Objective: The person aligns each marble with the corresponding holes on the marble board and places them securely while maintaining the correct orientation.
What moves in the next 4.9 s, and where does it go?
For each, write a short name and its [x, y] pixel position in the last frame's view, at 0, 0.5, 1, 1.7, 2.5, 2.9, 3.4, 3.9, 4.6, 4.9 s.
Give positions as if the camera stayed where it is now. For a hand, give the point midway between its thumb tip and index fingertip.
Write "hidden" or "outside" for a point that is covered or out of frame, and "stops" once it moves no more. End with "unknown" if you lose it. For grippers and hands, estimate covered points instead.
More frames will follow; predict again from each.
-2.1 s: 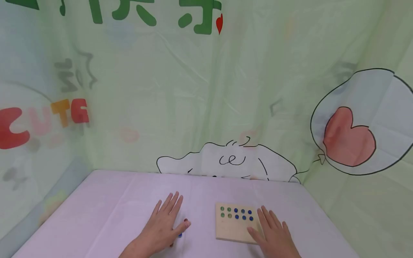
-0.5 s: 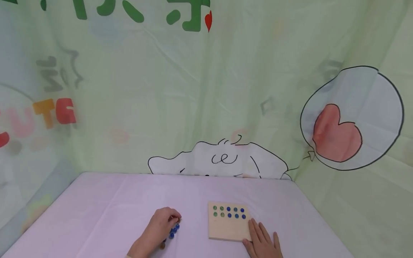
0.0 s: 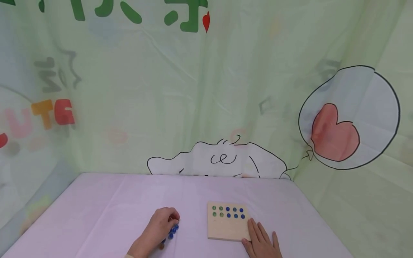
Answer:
amber glass marble: [177, 220] [179, 218] [183, 217] [194, 215] [221, 217] [230, 219] [238, 220] [244, 222] stops
left hand: [189, 220] [190, 217] [193, 217] [204, 214] [230, 215] [239, 216] [248, 217] [254, 220] stops

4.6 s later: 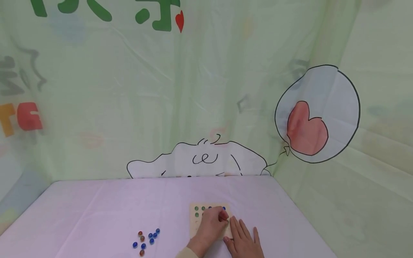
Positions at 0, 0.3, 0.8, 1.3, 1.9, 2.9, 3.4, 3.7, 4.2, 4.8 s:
left hand: [236, 219] [236, 218] [234, 219] [225, 218] [215, 217] [192, 215] [180, 215] [171, 212] [157, 216] [151, 225]

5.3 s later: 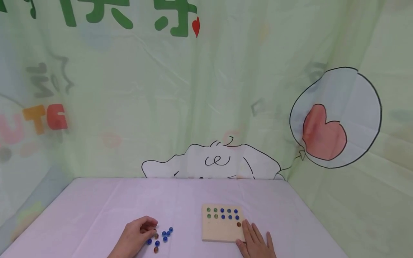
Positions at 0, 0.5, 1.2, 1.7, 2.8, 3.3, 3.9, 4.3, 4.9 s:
amber glass marble: [154, 231] [155, 229] [157, 227] [164, 222] [188, 218] [199, 219] [215, 221] [220, 221] [229, 222]
left hand: [167, 226] [167, 227] [169, 224] [175, 218] [198, 215] [210, 215] [226, 218] [231, 217] [240, 219]

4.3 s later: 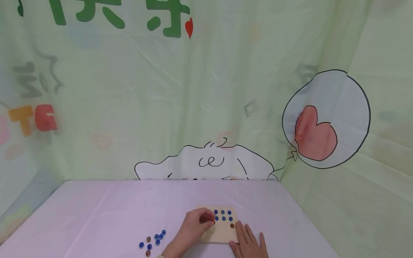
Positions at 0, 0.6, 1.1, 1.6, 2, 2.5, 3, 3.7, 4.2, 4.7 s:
amber glass marble: [214, 222] [222, 224] stops
left hand: [224, 218] [233, 220] [235, 220] [235, 221] [235, 221] [230, 219] [223, 220] [210, 219] [201, 219] [191, 219]

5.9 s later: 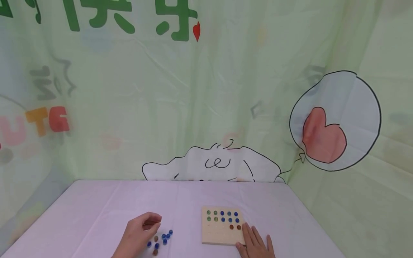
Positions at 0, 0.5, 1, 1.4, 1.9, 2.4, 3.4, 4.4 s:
amber glass marble: [156, 239] [156, 239] [156, 239] [156, 238] [157, 236] [157, 233] [165, 229] [187, 224]
left hand: [171, 221] [167, 229] [169, 233] [169, 235] [170, 234] [169, 231] [177, 226] [198, 222]

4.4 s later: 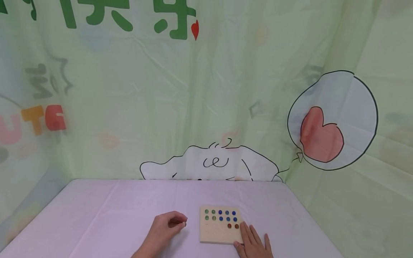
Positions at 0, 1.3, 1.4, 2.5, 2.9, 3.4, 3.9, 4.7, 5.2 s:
amber glass marble: [185, 224] [212, 223] [213, 223] [222, 225] stops
left hand: [195, 222] [223, 220] [224, 220] [232, 220] [233, 221] [232, 222] [233, 222] [231, 220] [222, 219]

